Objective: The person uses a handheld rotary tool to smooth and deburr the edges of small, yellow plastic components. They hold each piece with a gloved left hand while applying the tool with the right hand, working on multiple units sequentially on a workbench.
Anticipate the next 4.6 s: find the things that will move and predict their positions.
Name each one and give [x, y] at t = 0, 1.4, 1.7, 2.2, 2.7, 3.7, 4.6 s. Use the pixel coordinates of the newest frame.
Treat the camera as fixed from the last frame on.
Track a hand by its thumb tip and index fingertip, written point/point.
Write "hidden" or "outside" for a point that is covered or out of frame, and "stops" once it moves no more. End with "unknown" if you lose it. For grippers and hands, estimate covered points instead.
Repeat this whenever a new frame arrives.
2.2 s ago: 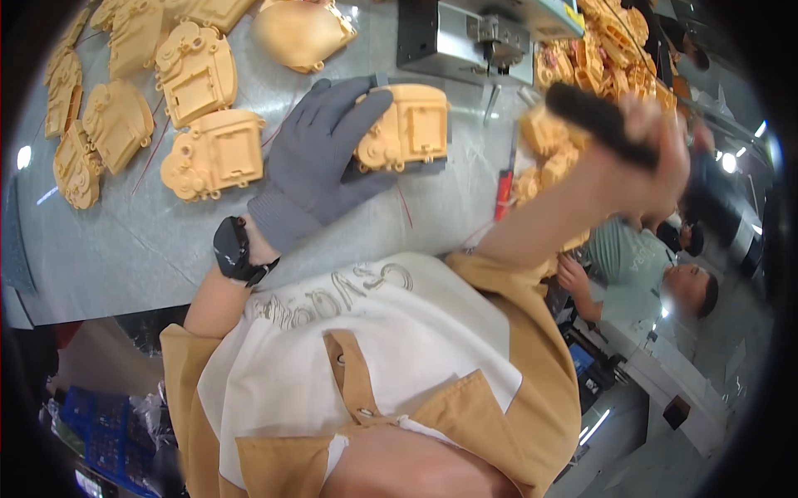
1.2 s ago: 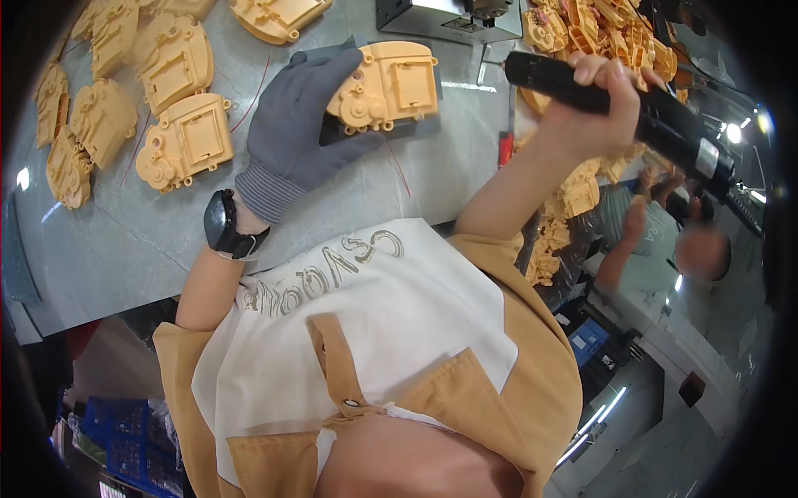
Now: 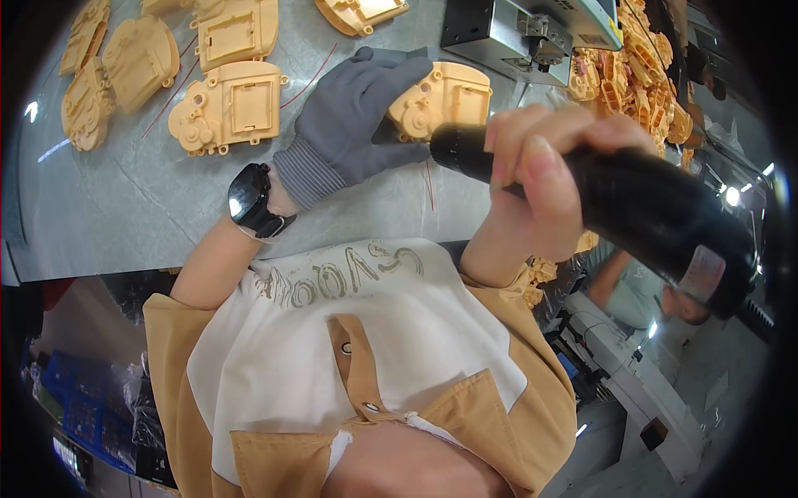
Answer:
black electric screwdriver: [598, 193] [644, 129] [619, 57] [614, 91] [635, 250] [601, 236] [583, 185]
yellow plastic housing: [441, 103] [439, 102] [438, 102] [443, 104] [339, 111] hidden hidden
yellow plastic housing: [227, 107] [227, 107] [227, 107] [227, 107] [227, 107] [411, 114] [407, 74]
left hand: [423, 147]/[428, 61] [420, 150]/[424, 55] [418, 149]/[423, 59] [411, 130]/[413, 56] [311, 190]/[286, 73] [398, 155]/[453, 85] [414, 132]/[446, 50]
right hand: [542, 158]/[610, 111] [595, 67]/[651, 53] [551, 15]/outside [552, 35]/[602, 16] [657, 255]/[682, 234] [605, 220]/[629, 201] [577, 154]/[601, 144]

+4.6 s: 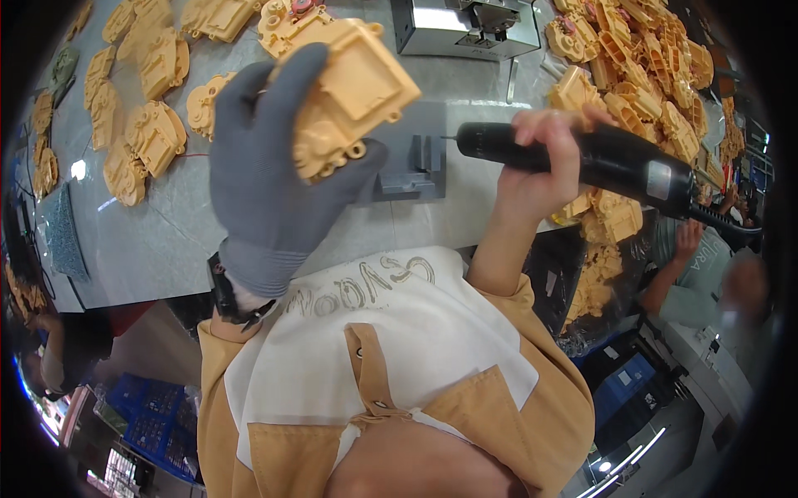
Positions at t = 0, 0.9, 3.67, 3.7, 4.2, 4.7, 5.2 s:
black electric screwdriver: [580, 156] [583, 179] [656, 74] [651, 105] [556, 217] [480, 219] [671, 156]
yellow plastic housing: [343, 97] [384, 151] [429, 133] [429, 134] [421, 134] [414, 136] [434, 131]
left hand: [365, 147]/[345, 67] [354, 151]/[386, 97] [411, 177]/[419, 102] [411, 179]/[420, 103] [412, 177]/[418, 100] [409, 178]/[419, 100] [417, 176]/[424, 101]
right hand: [559, 120]/[592, 101] [576, 151]/[599, 127] [570, 11]/outside [584, 45]/[634, 16] [509, 191]/[611, 124] [438, 202]/[485, 136] [650, 110]/[701, 81]

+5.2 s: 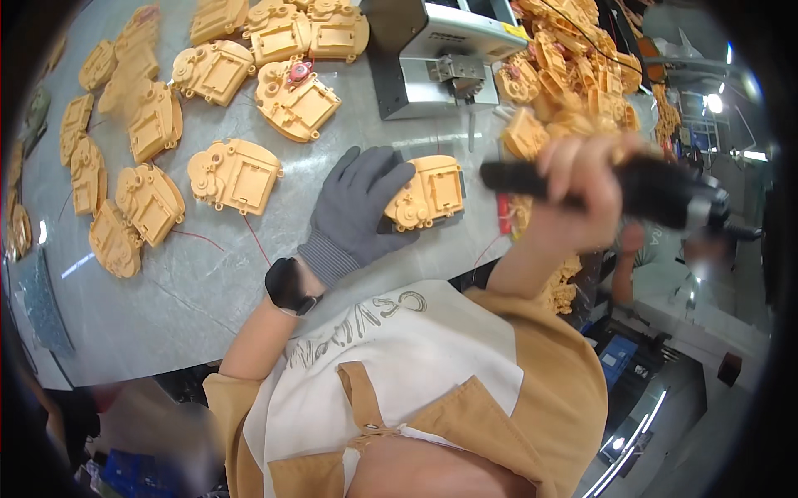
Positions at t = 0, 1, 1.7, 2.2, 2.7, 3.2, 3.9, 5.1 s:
black electric screwdriver: [605, 189] [551, 176] [511, 162] [580, 181] [608, 229] [581, 217] [574, 222] [595, 221]
yellow plastic housing: [424, 190] [417, 192] [413, 195] [422, 190] [406, 235] hidden hidden hidden
yellow plastic housing: [234, 176] [234, 176] [234, 176] [234, 176] [234, 176] [234, 176] [440, 198] [451, 188]
left hand: [404, 227]/[409, 164] [402, 230]/[396, 160] [403, 231]/[393, 162] [421, 193]/[386, 140] [369, 261]/[376, 237] [210, 363]/[193, 329] [431, 228]/[462, 156] [457, 225]/[490, 171]
right hand: [589, 165]/[625, 132] [495, 150]/[532, 95] [453, 149]/[483, 104] [585, 167]/[612, 136] [633, 227]/[651, 200] [600, 205]/[614, 174] [576, 208]/[592, 187] [605, 206]/[624, 181]

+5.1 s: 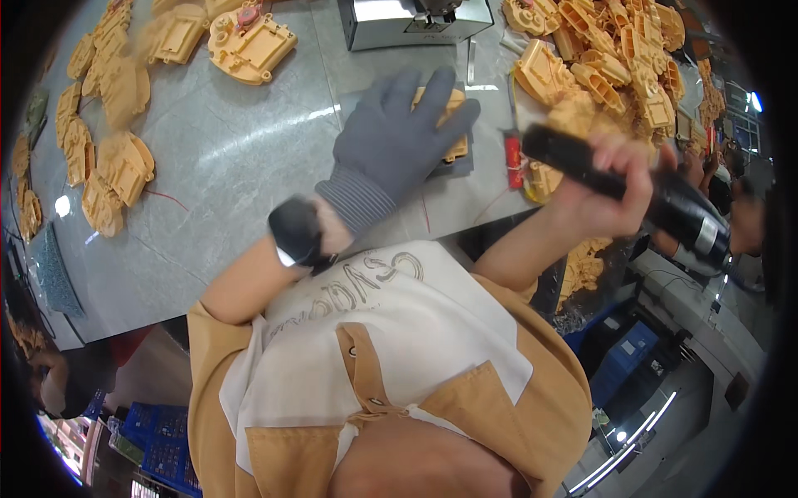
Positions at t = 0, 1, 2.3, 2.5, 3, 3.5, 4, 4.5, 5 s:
black electric screwdriver: [630, 187] [590, 116] outside [590, 143] [456, 179] [421, 175] [360, 200] outside [487, 92]
yellow plastic housing: [434, 124] [381, 123] [382, 122] [380, 124] [375, 122] [378, 122] [380, 122] [379, 122] [374, 124]
left hand: [446, 172]/[484, 103] [375, 165]/[364, 86] [384, 171]/[361, 88] [381, 169]/[358, 89] [379, 167]/[357, 87] [383, 170]/[361, 85] [376, 173]/[365, 90] [381, 167]/[361, 87] [384, 168]/[359, 85]
right hand: [644, 167]/[671, 140] [548, 68]/[605, 6] outside [539, 84]/outside [389, 151]/[481, 65] [420, 189]/[429, 86] [348, 214]/[341, 126] outside [400, 50]/outside

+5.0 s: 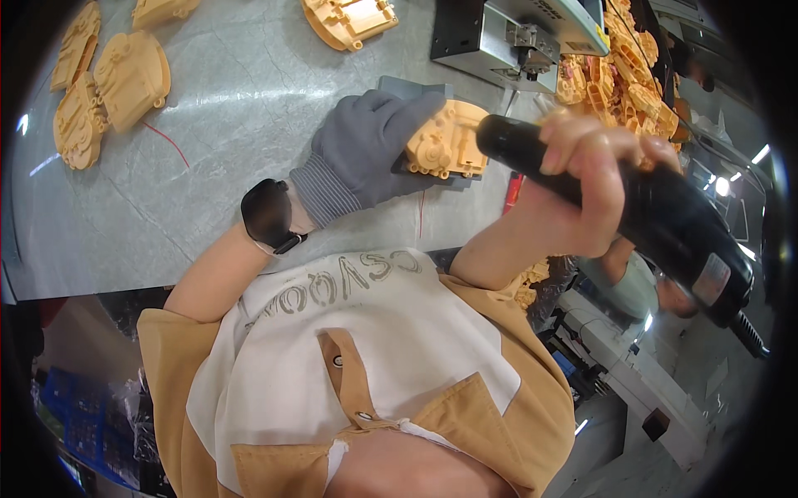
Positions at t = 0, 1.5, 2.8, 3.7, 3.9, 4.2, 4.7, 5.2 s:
black electric screwdriver: [623, 199] [654, 262] [607, 236] [609, 256] [611, 260] [610, 255] stops
yellow plastic housing: [446, 139] [122, 329] hidden hidden hidden hidden hidden hidden
yellow plastic housing: [132, 78] [132, 78] [281, 159] [473, 140] [452, 211] [477, 184] [506, 129] [533, 133]
gray plastic jig: [434, 137] [434, 137] [434, 137] [434, 137] [434, 137] [474, 124] [485, 125] [509, 135]
left hand: [423, 177]/[440, 97] [113, 351]/[105, 312] [281, 200]/[292, 103] [444, 163]/[495, 113] [414, 227]/[480, 174] [441, 193]/[496, 159] [482, 158]/[522, 107] [523, 194]/[570, 140]
right hand: [586, 141]/[651, 118] [671, 262]/[702, 247] [608, 215]/[630, 202] [613, 240]/[635, 229] stops

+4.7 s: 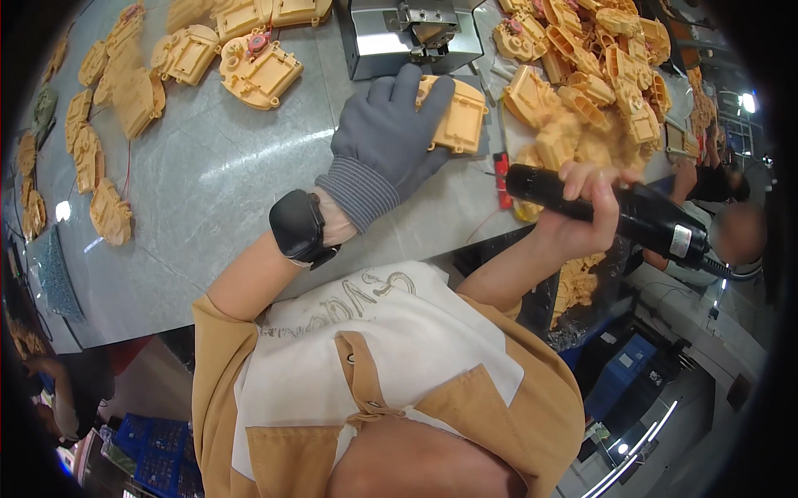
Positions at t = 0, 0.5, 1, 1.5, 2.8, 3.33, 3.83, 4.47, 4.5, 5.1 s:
black electric screwdriver: [611, 209] [612, 213] [633, 91] outside [571, 82] [527, 70] [552, 178] [559, 205] [562, 209] [519, 231]
yellow plastic housing: [445, 115] [462, 107] [361, 149] [368, 146] [389, 147] [397, 160] [388, 160] stops
gray plastic jig: [443, 118] [454, 119] [363, 151] [385, 164] stops
left hand: [439, 153]/[449, 86] [485, 176]/[503, 96] [358, 190]/[383, 145] [360, 186]/[347, 106] [370, 192]/[366, 115] [375, 205]/[379, 133] [376, 187]/[371, 150] [370, 191]/[367, 174] [368, 191]/[364, 175] [371, 195]/[363, 187]
right hand: [606, 188]/[633, 167] [610, 192]/[637, 172] [603, 42]/[640, 28] outside [511, 36]/[563, 20] [469, 41]/[513, 28] [607, 193]/[659, 115] [623, 233]/[673, 158] [626, 238]/[675, 165] [584, 268]/[627, 182]

